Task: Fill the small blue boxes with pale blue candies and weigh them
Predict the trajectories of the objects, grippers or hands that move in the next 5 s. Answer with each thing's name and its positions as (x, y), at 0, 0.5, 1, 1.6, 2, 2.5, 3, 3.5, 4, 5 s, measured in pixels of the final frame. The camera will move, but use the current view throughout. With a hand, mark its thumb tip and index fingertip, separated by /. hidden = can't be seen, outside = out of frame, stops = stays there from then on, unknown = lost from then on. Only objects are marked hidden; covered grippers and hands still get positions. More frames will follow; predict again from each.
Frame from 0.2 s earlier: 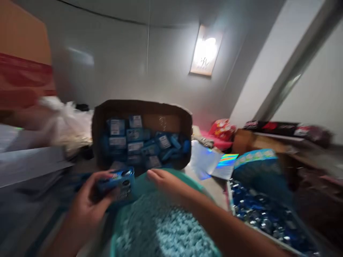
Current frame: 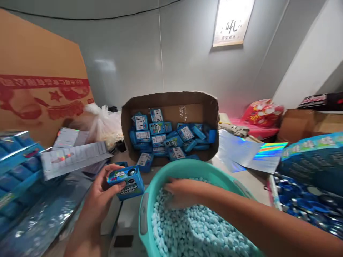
small blue candy box: (126, 183) (131, 190) (132, 191) (132, 191) (132, 191) (138, 178) (139, 177) (137, 173) (142, 176) (139, 186)
left hand: (126, 178)/(120, 168) (126, 191)/(128, 175) (110, 178)/(109, 173) (114, 173)/(112, 172) (121, 180)/(119, 171) (136, 188)/(142, 174) (134, 188)/(144, 175) (135, 187)/(147, 182) (136, 185)/(148, 178) (134, 180)/(130, 169)
right hand: (166, 203)/(166, 190) (176, 228)/(168, 210) (174, 206)/(170, 205) (172, 189)/(171, 193) (172, 191)/(168, 195) (169, 190)/(167, 193) (169, 189)/(168, 192) (170, 195)/(168, 198) (171, 198)/(170, 200) (175, 213)/(169, 199)

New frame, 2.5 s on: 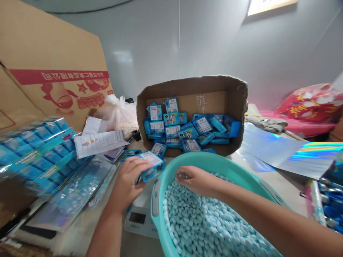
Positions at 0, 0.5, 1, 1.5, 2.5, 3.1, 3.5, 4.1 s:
small blue candy box: (150, 165) (151, 164) (149, 161) (154, 164) (151, 173) stops
left hand: (148, 174)/(154, 162) (146, 174)/(156, 164) (146, 173)/(158, 170) (147, 172)/(159, 167) (146, 167)/(143, 156) (130, 156)/(132, 157) (130, 156)/(135, 159) (129, 155)/(136, 159)
right hand: (180, 181)/(177, 183) (180, 179)/(179, 182) (180, 186)/(179, 188) (182, 189)/(180, 190) (185, 203)/(179, 189) (187, 200)/(187, 201) stops

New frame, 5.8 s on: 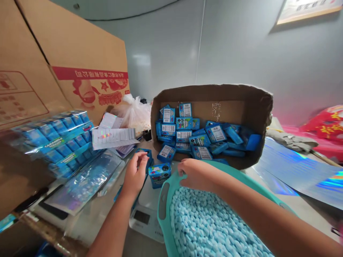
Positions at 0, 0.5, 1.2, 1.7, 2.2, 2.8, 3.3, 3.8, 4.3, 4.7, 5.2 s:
small blue candy box: (160, 176) (160, 176) (150, 168) (144, 164) (139, 165) stops
small blue candy box: (202, 153) (202, 153) (202, 153) (200, 149) (198, 145) (198, 181) (194, 168) (201, 175) (200, 173) (203, 184) (206, 196)
handful of pale blue candies: hidden hidden hidden hidden hidden hidden hidden hidden (209, 211) (239, 210) (240, 186)
left hand: (147, 155)/(148, 154) (158, 163)/(159, 159) (155, 166)/(152, 161) (146, 168)/(147, 163) (143, 164)/(139, 167) (183, 177)/(195, 165) (206, 176)/(191, 160) (199, 185)/(198, 170) (200, 183)/(194, 165) (201, 193)/(200, 182) (202, 209)/(206, 195)
right hand: (184, 182)/(182, 176) (189, 208)/(186, 196) (186, 198)/(186, 191) (194, 155)/(202, 146) (196, 153)/(201, 147) (197, 172)/(195, 141) unknown

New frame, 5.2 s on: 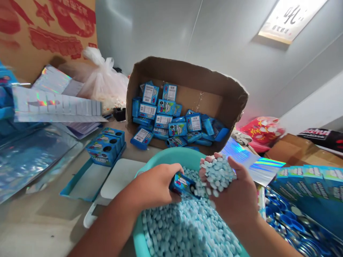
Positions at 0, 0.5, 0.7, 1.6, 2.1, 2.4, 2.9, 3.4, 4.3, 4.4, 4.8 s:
small blue candy box: (184, 185) (184, 187) (185, 187) (186, 187) (183, 174) (183, 175) (186, 176) (188, 180) (184, 169) (178, 162) (177, 160)
handful of pale blue candies: (218, 175) (209, 178) (209, 174) (202, 181) hidden hidden hidden hidden hidden hidden hidden
left hand: (179, 199)/(184, 184) (180, 199)/(187, 187) (180, 198)/(187, 185) (182, 198)/(190, 181) (182, 186)/(185, 173) (182, 185)/(184, 174) (186, 188)/(186, 176) (189, 194)/(189, 180) (185, 181)/(184, 165) (180, 172)/(177, 158) (179, 170)/(175, 157)
right hand: (224, 156)/(218, 156) (218, 157)/(214, 163) (217, 157)/(213, 164) (213, 166)/(200, 174) (202, 169)/(193, 165) (195, 174)/(191, 176) (202, 168)/(199, 174) (193, 174)/(203, 178) (207, 160)/(200, 168) (199, 169)/(196, 183) (179, 239)/(177, 184)

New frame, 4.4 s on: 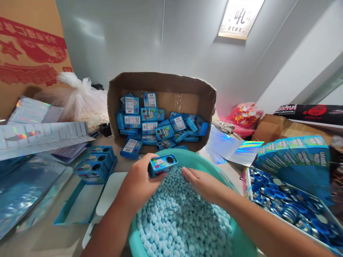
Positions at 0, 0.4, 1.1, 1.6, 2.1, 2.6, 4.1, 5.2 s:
small blue candy box: (162, 164) (162, 163) (165, 165) (162, 164) (170, 177) (171, 178) (174, 178) (162, 168)
handful of pale blue candies: hidden hidden (157, 205) (166, 205) (184, 153) (178, 160) (176, 169) hidden
left hand: (165, 173)/(161, 160) (164, 172)/(160, 160) (163, 172)/(163, 160) (161, 173)/(156, 158) (165, 186)/(164, 174) (168, 189)/(168, 173) (175, 190)/(175, 169) (166, 174)/(165, 158)
right hand: (183, 166)/(184, 180) (177, 236)/(170, 184) (152, 218)/(151, 185) (164, 220)/(153, 209) (181, 149)/(183, 147) (178, 149)/(181, 150) (181, 159)/(174, 166) (172, 155)/(171, 159)

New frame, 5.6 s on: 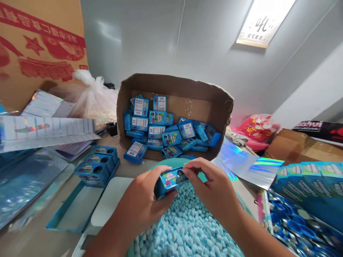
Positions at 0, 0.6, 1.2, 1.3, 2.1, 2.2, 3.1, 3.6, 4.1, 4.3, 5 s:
small blue candy box: (173, 181) (173, 181) (123, 156) (117, 164) (113, 193) stops
left hand: (174, 191)/(174, 172) (175, 190)/(174, 169) (129, 162)/(120, 148) (122, 170)/(115, 154) (69, 153)/(63, 145) (67, 152)/(63, 146) (73, 153)/(74, 144) (74, 155)/(75, 144) (76, 154)/(76, 145) (81, 155)/(83, 146) (113, 200)/(117, 172)
right hand: (186, 167)/(185, 170) (189, 161)/(186, 157) (154, 205)/(154, 195) (152, 232)/(146, 204) (163, 196)/(160, 204) (163, 192)/(159, 197) (127, 184)/(119, 194) (147, 187)/(133, 195) (163, 233)/(155, 225) (164, 225)/(163, 227) unknown

